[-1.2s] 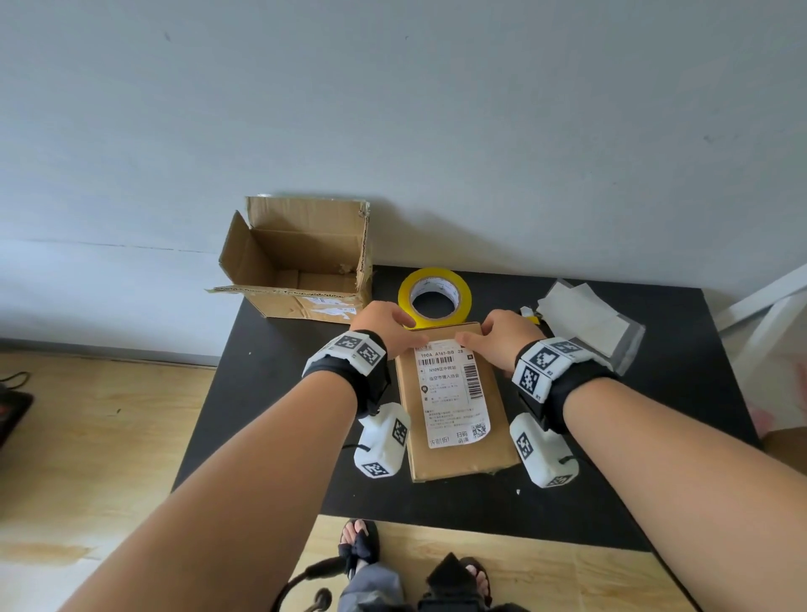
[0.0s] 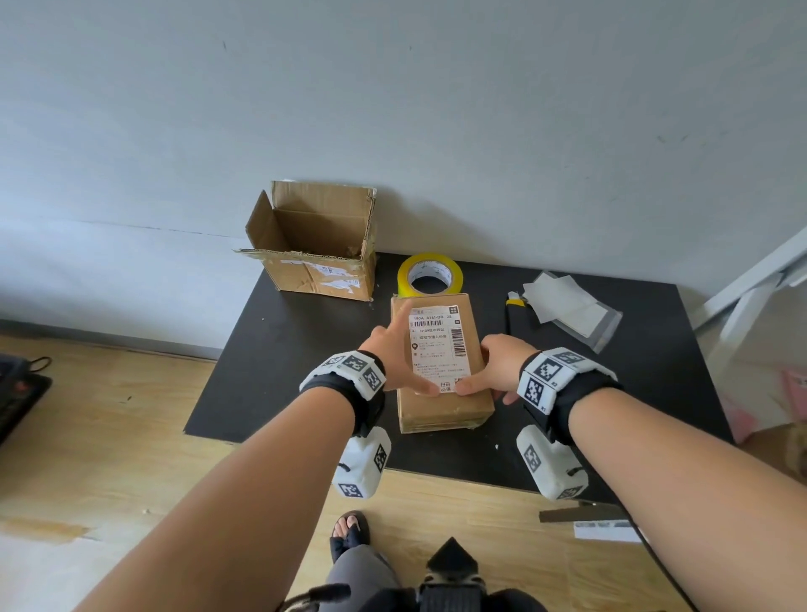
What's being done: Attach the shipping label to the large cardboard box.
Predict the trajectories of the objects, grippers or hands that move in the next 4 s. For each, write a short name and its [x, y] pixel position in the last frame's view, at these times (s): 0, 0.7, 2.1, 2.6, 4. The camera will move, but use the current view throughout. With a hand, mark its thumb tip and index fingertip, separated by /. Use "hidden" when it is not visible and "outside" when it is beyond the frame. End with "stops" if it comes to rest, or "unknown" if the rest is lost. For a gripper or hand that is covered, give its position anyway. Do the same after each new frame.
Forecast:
closed cardboard box with shipping label: [440, 360] [440, 358] [491, 341] [495, 331] [492, 285]
left hand: [436, 391]/[416, 298] [427, 329]/[404, 335] [468, 317]/[465, 320] [470, 306]/[471, 306] [424, 292]/[420, 295]
right hand: [456, 392]/[471, 361] [442, 339]/[472, 353] [514, 303]/[530, 336] [523, 300]/[535, 330] [515, 307]/[522, 264]

